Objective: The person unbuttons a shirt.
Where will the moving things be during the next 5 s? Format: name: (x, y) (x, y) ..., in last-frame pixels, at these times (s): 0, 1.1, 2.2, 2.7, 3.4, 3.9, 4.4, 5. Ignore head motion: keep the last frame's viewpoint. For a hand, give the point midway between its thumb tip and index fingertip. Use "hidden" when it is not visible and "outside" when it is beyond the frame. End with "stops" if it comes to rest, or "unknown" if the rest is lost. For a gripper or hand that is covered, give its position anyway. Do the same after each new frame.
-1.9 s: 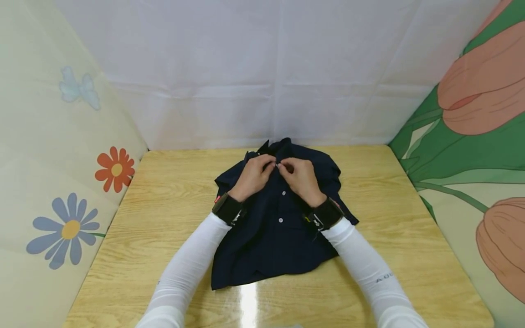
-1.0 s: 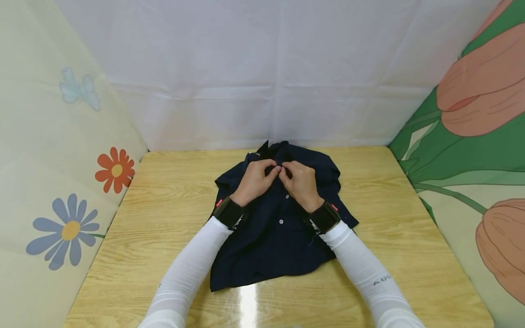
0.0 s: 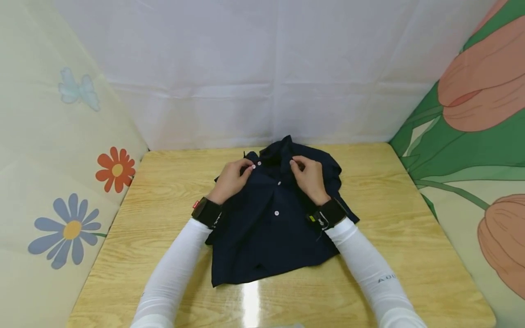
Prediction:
left hand: (247, 166) (266, 166) (269, 167) (267, 166) (268, 169) (270, 171) (254, 165) (277, 186)
right hand: (283, 158) (269, 154) (273, 167) (269, 169) (271, 168) (272, 169) (282, 159) (276, 156)

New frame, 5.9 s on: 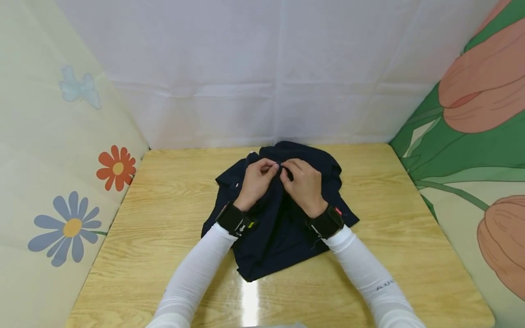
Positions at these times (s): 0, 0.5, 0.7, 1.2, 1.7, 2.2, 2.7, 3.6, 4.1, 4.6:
left hand: (271, 166) (273, 168) (273, 169) (273, 171) (271, 175) (271, 176) (269, 174) (266, 184) (255, 245) (237, 158)
right hand: (276, 166) (277, 167) (276, 168) (277, 171) (275, 175) (274, 175) (272, 174) (279, 180) (284, 238) (273, 157)

